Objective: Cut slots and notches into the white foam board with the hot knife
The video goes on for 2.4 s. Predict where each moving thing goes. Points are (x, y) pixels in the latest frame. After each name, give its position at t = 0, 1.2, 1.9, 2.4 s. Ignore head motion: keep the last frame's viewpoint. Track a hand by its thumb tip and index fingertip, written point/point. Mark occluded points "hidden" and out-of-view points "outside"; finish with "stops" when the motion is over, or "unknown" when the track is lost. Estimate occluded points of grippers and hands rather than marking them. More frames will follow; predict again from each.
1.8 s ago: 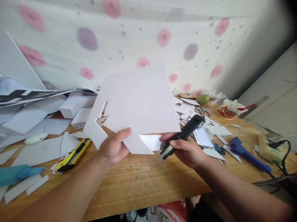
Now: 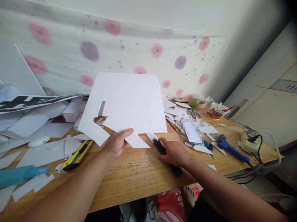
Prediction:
large white foam board: (126, 105) (146, 114) (151, 114) (149, 111)
black utility knife: (167, 157) (154, 144) (153, 147) (152, 147)
left hand: (135, 128)/(133, 120) (138, 135)/(138, 144) (138, 137)/(134, 153) (136, 136)/(137, 151)
right hand: (162, 155)/(159, 140) (152, 147)/(148, 144) (150, 149)/(146, 145) (149, 150)/(147, 151)

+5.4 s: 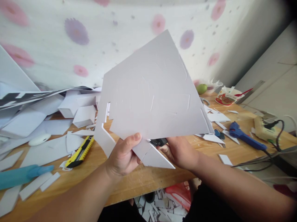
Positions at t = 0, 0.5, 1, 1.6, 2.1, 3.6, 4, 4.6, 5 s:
large white foam board: (148, 96) (145, 94) (148, 99) (153, 103) (153, 102) (150, 98) (152, 99) (153, 100) (155, 101)
black utility knife: (159, 142) (159, 140) (163, 138) (162, 142) (163, 142) (164, 140) (162, 142) (164, 144) (164, 145)
left hand: (142, 133)/(149, 143) (140, 130)/(141, 145) (139, 131)/(139, 146) (141, 133)/(144, 145) (141, 132)/(144, 144) (140, 131)/(143, 137) (141, 132)/(143, 140) (138, 133)/(142, 147) (140, 134)/(143, 146)
right hand: (154, 146)/(151, 139) (159, 150)/(153, 139) (164, 148)/(160, 145) (163, 149)/(158, 145) (163, 151)/(153, 140) (163, 148)/(156, 140) (160, 149)/(154, 143) (164, 154)/(152, 143) (158, 151)/(149, 141)

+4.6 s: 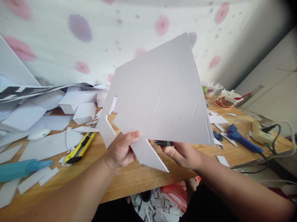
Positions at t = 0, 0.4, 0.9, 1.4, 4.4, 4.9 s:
right hand: (164, 152)/(152, 142) (159, 150)/(150, 139) (161, 153)/(149, 146) (165, 157)/(153, 151) (157, 153)/(149, 156) (161, 156)/(146, 151)

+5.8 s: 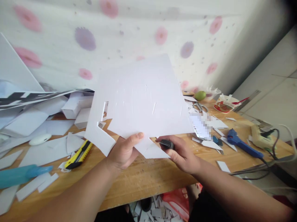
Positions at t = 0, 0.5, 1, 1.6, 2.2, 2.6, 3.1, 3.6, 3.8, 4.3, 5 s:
large white foam board: (138, 102) (124, 100) (128, 102) (133, 104) (122, 102) (119, 101) (111, 96) (113, 95) (118, 98) (126, 99) (132, 101)
black utility knife: (166, 144) (177, 144) (174, 144) (168, 142) (171, 140) (172, 140) (173, 142) stops
left hand: (146, 132)/(149, 133) (149, 130)/(151, 131) (148, 130)/(145, 120) (148, 131)/(147, 129) (146, 127)/(139, 117) (147, 128)/(140, 120) (145, 128)/(138, 117) (146, 127)/(138, 116) (146, 127)/(138, 116) (146, 128)/(141, 119) (148, 130)/(143, 124)
right hand: (165, 152)/(156, 143) (167, 144)/(165, 146) (162, 146)/(164, 148) (156, 145)/(157, 144) (157, 141)/(161, 141) (157, 140)/(162, 142) (157, 141)/(162, 144) (157, 142)/(162, 146) (157, 141)/(162, 145) (158, 144)/(163, 147) (155, 147)/(161, 149)

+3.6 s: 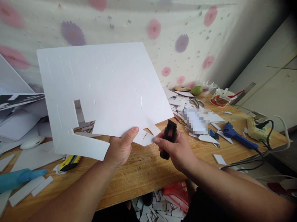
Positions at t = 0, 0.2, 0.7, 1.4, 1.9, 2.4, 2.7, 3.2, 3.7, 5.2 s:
large white foam board: (103, 93) (108, 95) (117, 97) (124, 99) (106, 99) (111, 105) (117, 104) (120, 104) (120, 105) (151, 109)
black utility knife: (168, 139) (168, 139) (169, 139) (167, 140) (166, 139) (151, 145) (148, 143) (153, 136) (154, 148) (145, 151)
left hand: (139, 125)/(132, 114) (139, 125)/(132, 114) (140, 126)/(135, 116) (141, 127)/(136, 122) (132, 120)/(127, 123) (135, 124)/(131, 131) (135, 125)/(132, 135) (135, 127)/(136, 138) (136, 127)/(134, 143) (139, 133)/(134, 145)
right hand: (152, 140)/(157, 143) (152, 139)/(157, 142) (153, 141)/(159, 144) (150, 145)/(157, 146) (156, 141)/(163, 146) (146, 157)/(146, 144) (143, 154)/(143, 140) (145, 145)/(149, 134) (154, 156)/(150, 155) (143, 161)/(142, 157)

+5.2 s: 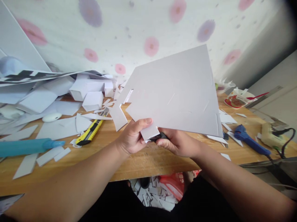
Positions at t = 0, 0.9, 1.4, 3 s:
large white foam board: (169, 96) (155, 94) (147, 94) hidden
black utility knife: (158, 137) (162, 132) (154, 155) (189, 143)
right hand: (157, 145)/(152, 142) (159, 136)/(161, 141) (150, 165)/(151, 159) (175, 136)/(180, 137)

